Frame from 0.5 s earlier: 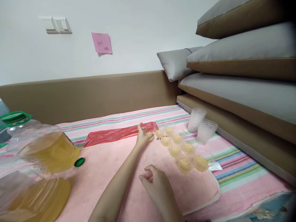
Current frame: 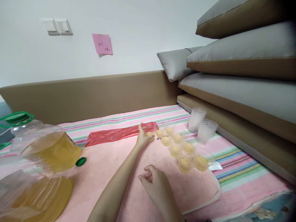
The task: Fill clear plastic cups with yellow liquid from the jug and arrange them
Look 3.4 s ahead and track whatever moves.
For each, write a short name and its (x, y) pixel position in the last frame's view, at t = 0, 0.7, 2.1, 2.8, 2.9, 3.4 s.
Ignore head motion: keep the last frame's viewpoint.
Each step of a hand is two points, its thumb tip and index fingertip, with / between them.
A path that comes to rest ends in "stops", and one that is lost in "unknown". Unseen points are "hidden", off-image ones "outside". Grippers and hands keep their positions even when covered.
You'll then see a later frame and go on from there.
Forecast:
left hand: (154, 135)/(143, 123) (152, 135)/(142, 123) (152, 134)/(142, 123) (152, 136)/(140, 124) (150, 136)/(139, 125) (133, 193)/(139, 194)

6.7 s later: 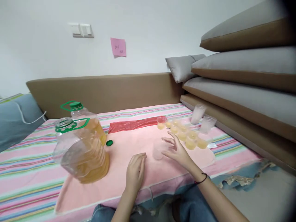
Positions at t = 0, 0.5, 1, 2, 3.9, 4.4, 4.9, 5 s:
clear plastic cup: (160, 149) (157, 156) stops
uncapped plastic jug with green handle: (82, 152) (82, 152) (82, 152) (85, 158) (207, 202) (210, 204) (204, 204) (201, 205)
left hand: (144, 160)/(148, 158) (138, 163)/(140, 155) (137, 164)/(136, 154) unknown
right hand: (163, 150)/(169, 131) (157, 161)/(161, 141) (157, 163)/(161, 141) (88, 171)/(95, 144) (220, 209)/(208, 169) (215, 200)/(205, 169) (203, 194)/(195, 167) (203, 194)/(195, 167)

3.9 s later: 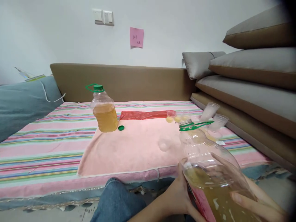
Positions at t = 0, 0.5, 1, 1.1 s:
uncapped plastic jug with green handle: (214, 180) (215, 181) (209, 180) (207, 179)
right hand: (227, 184)/(217, 156) (222, 178)/(214, 156) (212, 172)/(204, 153) (212, 171)/(204, 153)

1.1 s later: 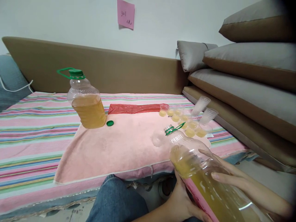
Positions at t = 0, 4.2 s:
left hand: outside/(195, 160) outside/(199, 165)

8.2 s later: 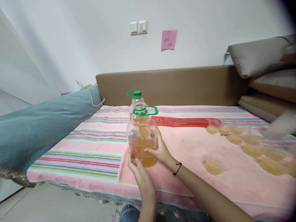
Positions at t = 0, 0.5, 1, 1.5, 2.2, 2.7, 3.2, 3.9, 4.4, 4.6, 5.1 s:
clear plastic cup: (213, 165) (213, 165) (215, 160) (219, 149) (224, 130) stops
left hand: (134, 158)/(130, 152) (184, 168)/(179, 156) (222, 166)/(204, 146) (230, 150)/(208, 134) (234, 133)/(216, 121) (232, 132)/(215, 120) (232, 133)/(215, 120) (228, 137)/(212, 125) (211, 164)/(214, 166) (209, 168)/(214, 166) (218, 179)/(230, 176)
right hand: (144, 151)/(154, 125) (231, 138)/(226, 133) (232, 161)/(225, 158) (238, 153)/(231, 150) (238, 155)/(234, 155) (235, 155)/(233, 154) (234, 155)/(232, 156) (236, 154)/(231, 152) (237, 156)/(233, 154) (242, 157)/(236, 154) outside

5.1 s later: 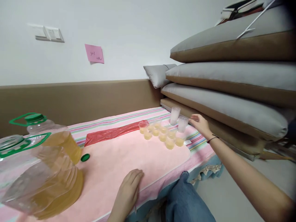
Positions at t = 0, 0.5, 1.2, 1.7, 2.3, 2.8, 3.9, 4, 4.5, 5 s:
left hand: (137, 183)/(145, 174) (146, 183)/(151, 175) (145, 181)/(149, 173) stops
right hand: (188, 120)/(190, 116) (183, 121)/(188, 113) (182, 120)/(189, 112) (184, 119)/(190, 110) (184, 119)/(191, 108) (185, 119)/(193, 108) (184, 120)/(193, 109) stops

